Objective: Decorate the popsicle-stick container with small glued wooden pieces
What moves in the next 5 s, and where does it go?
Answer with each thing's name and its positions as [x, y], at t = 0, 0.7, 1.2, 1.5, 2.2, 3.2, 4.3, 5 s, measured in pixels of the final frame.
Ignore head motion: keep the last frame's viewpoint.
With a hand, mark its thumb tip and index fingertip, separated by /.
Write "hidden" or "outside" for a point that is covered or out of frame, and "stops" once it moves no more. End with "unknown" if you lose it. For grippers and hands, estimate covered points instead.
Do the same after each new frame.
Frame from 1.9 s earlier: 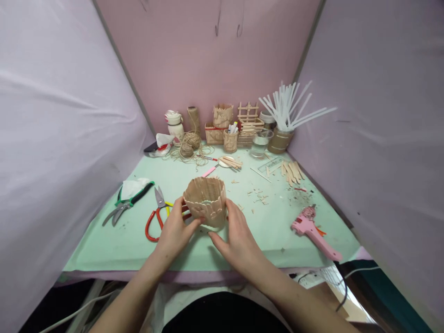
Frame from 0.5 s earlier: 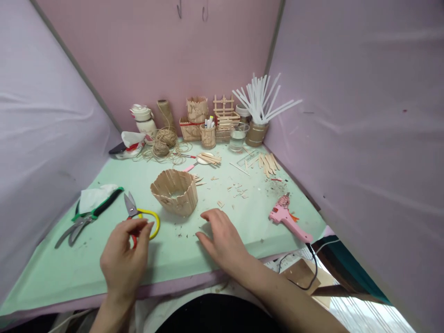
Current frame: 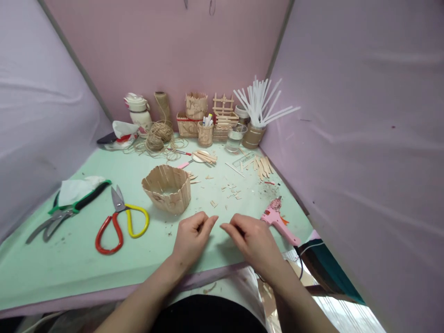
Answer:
left hand: [213, 218]/[205, 234] [216, 227]/[222, 223] [214, 228]/[221, 224] [213, 228]/[221, 225] [211, 219]/[210, 213] [211, 219]/[211, 218] stops
right hand: [226, 222]/[234, 235] [251, 191]/[250, 194] [234, 193]/[234, 200] [231, 195]/[232, 202] [218, 213]/[215, 218] [253, 192]/[252, 197] [233, 181]/[231, 184] [243, 193]/[243, 197]

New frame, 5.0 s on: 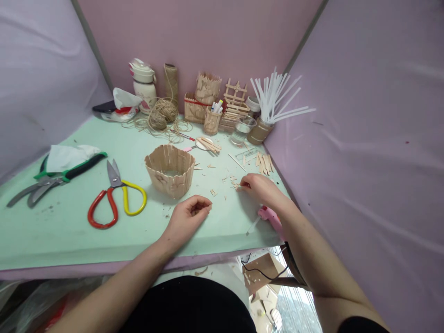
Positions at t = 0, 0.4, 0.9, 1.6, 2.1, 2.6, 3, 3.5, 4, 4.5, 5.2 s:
right hand: [244, 186]/[242, 190] [248, 178]/[243, 181] [248, 186]/[240, 192] [240, 173]/[236, 177] [235, 175]/[231, 178] [234, 174]/[231, 177] [237, 171]/[233, 175] [216, 200]/[216, 203] [210, 202]/[211, 205] [211, 202]/[211, 205] [215, 201]/[214, 206]

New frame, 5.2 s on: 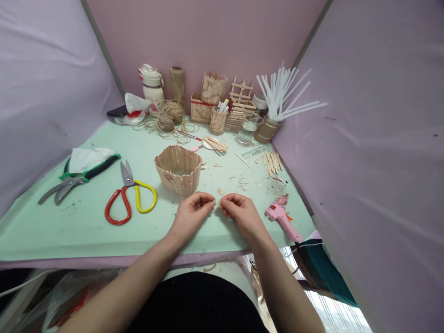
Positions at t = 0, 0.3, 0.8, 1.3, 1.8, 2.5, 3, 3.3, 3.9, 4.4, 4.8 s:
small wooden sliver: [215, 204] [213, 203] [214, 202] [214, 202] [214, 201] [213, 201] [213, 201] [213, 201] [214, 201] [214, 201] [223, 198]
left hand: [217, 202]/[214, 201] [215, 201]/[213, 200] [216, 201]/[214, 200] [216, 202]/[213, 200] [215, 201]/[213, 199] [214, 200]/[212, 198] [214, 200]/[211, 198] [215, 202]/[209, 195] [214, 200]/[209, 195] [216, 200]/[212, 198] [225, 199]/[222, 197]
right hand: [223, 200]/[222, 204] [248, 192]/[246, 195] [244, 191]/[238, 192] [235, 197]/[232, 199] [217, 198]/[218, 201] [216, 198]/[217, 200] [216, 198]/[216, 201] [216, 199]/[216, 202] [217, 197]/[216, 202] [216, 199]/[216, 203] [226, 197]/[225, 201]

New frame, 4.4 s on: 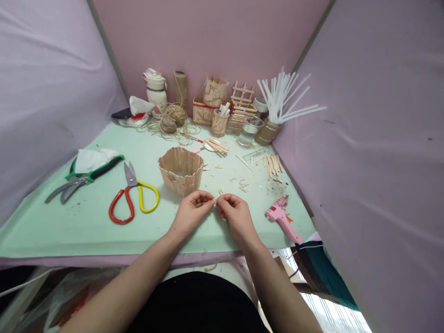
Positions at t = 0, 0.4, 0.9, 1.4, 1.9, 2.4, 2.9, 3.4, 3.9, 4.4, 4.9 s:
small wooden sliver: [215, 202] [224, 199] hidden hidden hidden hidden hidden hidden hidden hidden hidden
left hand: [217, 200]/[213, 199] [227, 199]/[223, 198] [237, 192]/[239, 194] [230, 180]/[235, 182] [226, 180]/[229, 179] [234, 177]/[233, 179] stops
right hand: [218, 199]/[218, 203] [227, 197]/[226, 201] [265, 184]/[262, 187] [258, 177]/[254, 180] [248, 179]/[245, 183] [240, 174]/[240, 177] [252, 176]/[248, 179] [252, 181]/[250, 185] [250, 189]/[248, 194] [245, 178]/[244, 183] [238, 176]/[237, 179]

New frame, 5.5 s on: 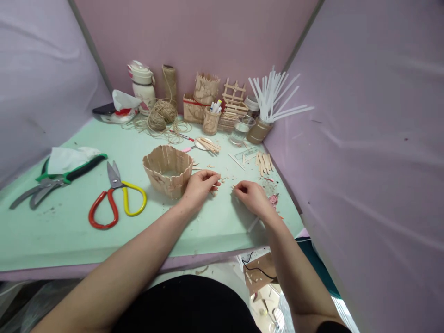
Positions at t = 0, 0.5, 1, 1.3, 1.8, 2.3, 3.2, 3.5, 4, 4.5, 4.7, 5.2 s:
left hand: [222, 175]/[219, 177] [223, 176]/[219, 178] [222, 177]/[218, 179] [223, 176]/[221, 179] [224, 176]/[221, 178] [225, 179]/[220, 180] [226, 179]/[217, 172] [227, 180]/[218, 174] [228, 180]/[221, 179] [210, 206]/[204, 201] [204, 212]/[197, 208] [206, 216]/[200, 204]
right hand: [236, 189]/[235, 194] [238, 178]/[234, 180] [227, 180]/[223, 182] [226, 176]/[227, 180] [223, 176]/[222, 178] [222, 178]/[223, 179] [224, 178]/[224, 181] [226, 177]/[226, 182] [226, 178]/[226, 183] [219, 207]/[218, 213] [219, 208]/[216, 215] [210, 213]/[208, 216]

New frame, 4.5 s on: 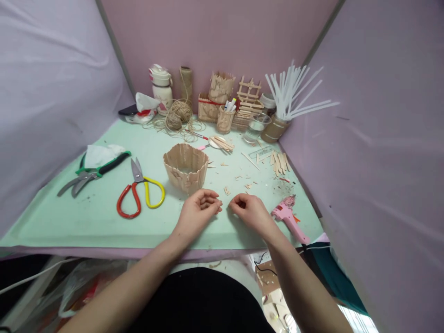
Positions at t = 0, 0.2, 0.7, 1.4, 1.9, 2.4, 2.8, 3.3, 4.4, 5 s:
short wooden stick piece: [227, 191] [227, 191] [227, 191] [227, 191] [220, 197] [230, 193] [242, 195] [240, 195] [229, 205] hidden
left hand: [224, 202]/[218, 198] [219, 208]/[212, 204] [220, 212]/[214, 201] [218, 210]/[215, 204] [203, 221]/[203, 218] unknown
right hand: [233, 205]/[231, 210] [233, 206]/[229, 212] [224, 209]/[222, 212] [233, 201]/[229, 200] [226, 197]/[218, 196] [234, 190]/[228, 188] [245, 190]/[243, 190] [245, 195]/[239, 196] [234, 203]/[233, 205] [233, 207]/[230, 210]

